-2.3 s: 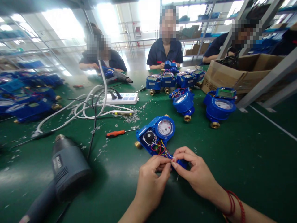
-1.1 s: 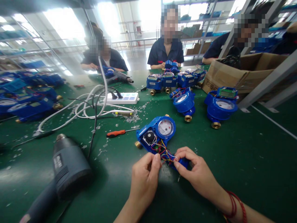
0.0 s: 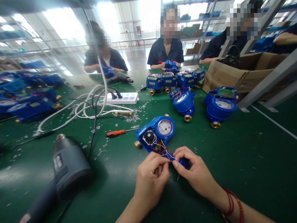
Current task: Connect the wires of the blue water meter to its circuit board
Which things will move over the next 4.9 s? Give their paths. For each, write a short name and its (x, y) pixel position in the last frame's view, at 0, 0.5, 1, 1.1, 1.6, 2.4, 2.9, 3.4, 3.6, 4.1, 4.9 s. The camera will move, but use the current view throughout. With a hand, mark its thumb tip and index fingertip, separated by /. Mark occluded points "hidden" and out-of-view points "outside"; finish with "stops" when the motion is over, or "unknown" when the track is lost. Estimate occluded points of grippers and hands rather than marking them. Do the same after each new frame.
LCD circuit board in blue cover: (181, 163) (181, 161) (179, 159) (179, 159) (179, 158) (179, 157) (179, 156) (180, 159) (178, 156) (180, 160) (179, 162)
left hand: (167, 163)/(171, 166) (166, 164)/(170, 166) (169, 164)/(172, 167) (168, 164)/(172, 165) (169, 169)/(175, 165) (168, 168)/(174, 166) (168, 167)/(174, 166) (167, 167)/(173, 166) (167, 168)/(173, 166) (167, 170)/(172, 168) (166, 166)/(166, 167)
right hand: (175, 162)/(176, 164) (174, 159)/(176, 163) (176, 162)/(173, 161) (176, 162)/(172, 160) (176, 164)/(172, 164) (178, 163)/(173, 164) (179, 164)/(172, 163) (176, 165)/(172, 163) (178, 164)/(173, 164) (178, 160)/(177, 164) (175, 164)/(175, 162)

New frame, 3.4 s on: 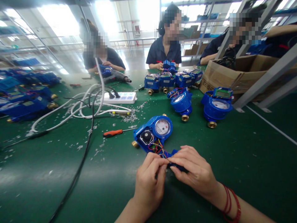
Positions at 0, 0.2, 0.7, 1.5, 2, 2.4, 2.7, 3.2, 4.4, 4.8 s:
left hand: (164, 166)/(170, 165) (164, 167)/(170, 165) (164, 169)/(168, 168) (162, 166)/(163, 167) (163, 164)/(167, 164) (163, 165)/(167, 165) (165, 166)/(169, 168) (164, 166)/(168, 172) (165, 162)/(166, 166) (166, 165)/(168, 170)

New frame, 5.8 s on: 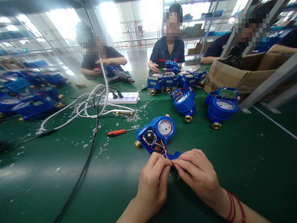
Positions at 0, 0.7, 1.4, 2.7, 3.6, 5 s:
left hand: (168, 169)/(174, 169) (164, 163)/(167, 166) (162, 163)/(165, 160) (167, 166)/(171, 163) (169, 166)/(172, 167) (170, 163)/(174, 165)
right hand: (179, 165)/(173, 163) (176, 161)/(175, 162) (180, 157)/(180, 161) (176, 162)/(174, 164) (176, 163)/(175, 165) (176, 160)/(175, 163)

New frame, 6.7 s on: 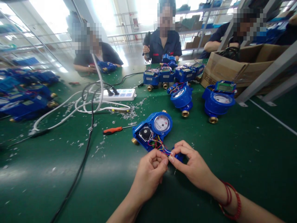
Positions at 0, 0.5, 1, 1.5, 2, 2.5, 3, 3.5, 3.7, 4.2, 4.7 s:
LCD circuit board in blue cover: (177, 156) (178, 156) (177, 156) (177, 156) (176, 156) (177, 154) (177, 153) (178, 152) stops
left hand: (169, 158)/(166, 162) (160, 159)/(162, 159) (168, 160)/(167, 164) (165, 161)/(167, 161) (165, 162)/(167, 163) (165, 165)/(168, 162) (166, 165)/(171, 160) (166, 166)/(172, 159) (167, 165)/(173, 159) (167, 162)/(172, 162) (167, 162)/(171, 160)

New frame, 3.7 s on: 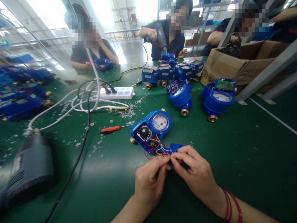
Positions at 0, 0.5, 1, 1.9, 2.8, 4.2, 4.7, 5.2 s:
LCD circuit board in blue cover: (177, 152) (177, 151) (177, 150) (176, 159) (167, 169) (168, 166) (169, 169) (168, 170)
left hand: (166, 165)/(172, 160) (166, 163)/(171, 162) (165, 162)/(169, 160) (156, 158)/(159, 154) (144, 152)/(143, 144) (150, 155)/(152, 154) (158, 156)/(162, 154) (159, 157)/(163, 158)
right hand: (174, 159)/(171, 159) (173, 161)/(169, 158) (175, 158)/(171, 158) (171, 157)/(169, 156) (167, 150)/(168, 155) (170, 149)/(167, 149) (167, 154)/(166, 154) (166, 156)/(164, 155)

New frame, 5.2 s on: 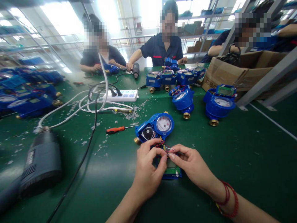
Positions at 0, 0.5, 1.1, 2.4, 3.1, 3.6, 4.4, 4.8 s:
left hand: (163, 156)/(166, 157) (164, 157)/(166, 159) (138, 146)/(144, 151) (163, 155)/(163, 157) (162, 155)/(163, 156) (161, 155)/(163, 151) (157, 153)/(155, 146) (171, 152)/(174, 151)
right hand: (170, 155)/(167, 155) (170, 156)/(168, 156) (175, 145)/(173, 153) (174, 146)/(173, 149) (174, 147)/(175, 144) (175, 155)/(175, 147) (176, 152)/(177, 144) (176, 155)/(176, 145)

